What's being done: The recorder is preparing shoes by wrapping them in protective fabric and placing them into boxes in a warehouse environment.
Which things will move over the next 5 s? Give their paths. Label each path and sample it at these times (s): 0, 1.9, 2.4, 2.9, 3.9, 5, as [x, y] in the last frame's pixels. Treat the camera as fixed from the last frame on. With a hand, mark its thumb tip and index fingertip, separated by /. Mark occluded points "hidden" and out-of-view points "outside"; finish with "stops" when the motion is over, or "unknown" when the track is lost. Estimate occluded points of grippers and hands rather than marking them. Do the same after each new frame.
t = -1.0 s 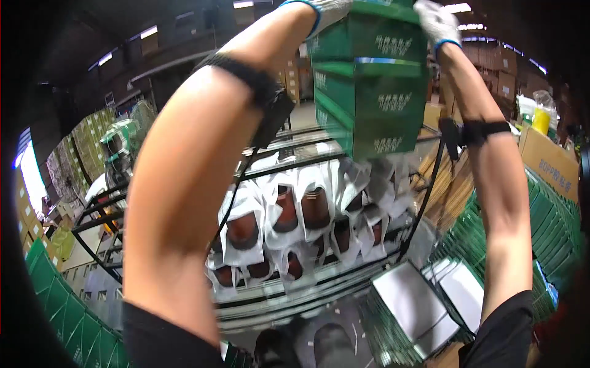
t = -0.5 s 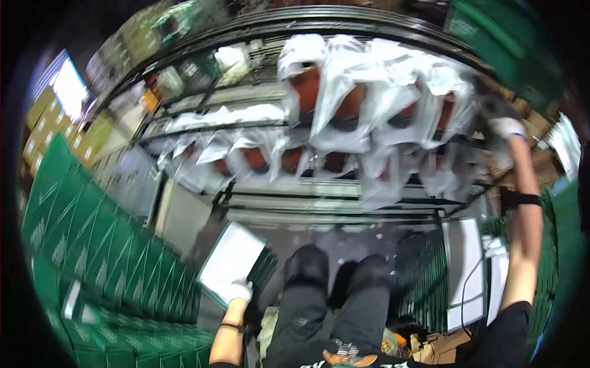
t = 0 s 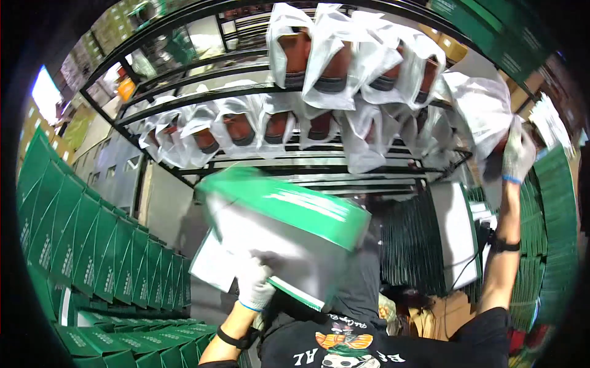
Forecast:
kangaroo-print box lid: [454, 235] [343, 279] [379, 190] hidden hidden hidden
pair of fabric-wrapped shoes: [401, 63] [401, 63] [401, 63] [384, 59] [362, 256] [349, 266]
left hand: [271, 271]/[278, 262] [321, 251]/[319, 224] [365, 204]/[335, 123] outside [310, 238]/[321, 231] [368, 257]/[373, 228]
right hand: [513, 119]/[509, 125] [379, 251]/[389, 218] [453, 238]/[441, 201] [404, 59]/[427, 53] [413, 308]/[429, 283] [439, 266]/[449, 245]

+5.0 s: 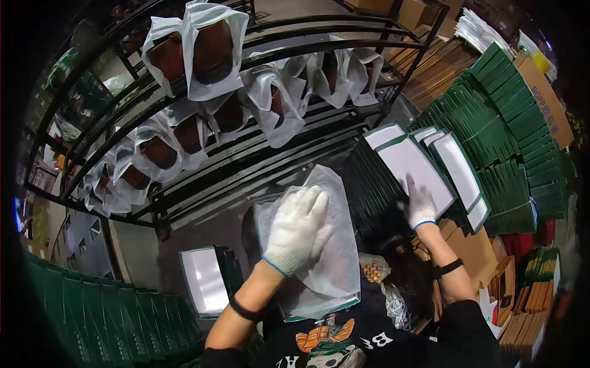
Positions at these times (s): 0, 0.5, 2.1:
kangaroo-print box lid: [416, 176] [321, 260] hidden
left hand: [319, 224]/[309, 193] [303, 303]/[267, 269] [215, 228]/[186, 227]
right hand: [406, 203]/[407, 179] [362, 282]/[373, 249] [168, 53]/[183, 37]

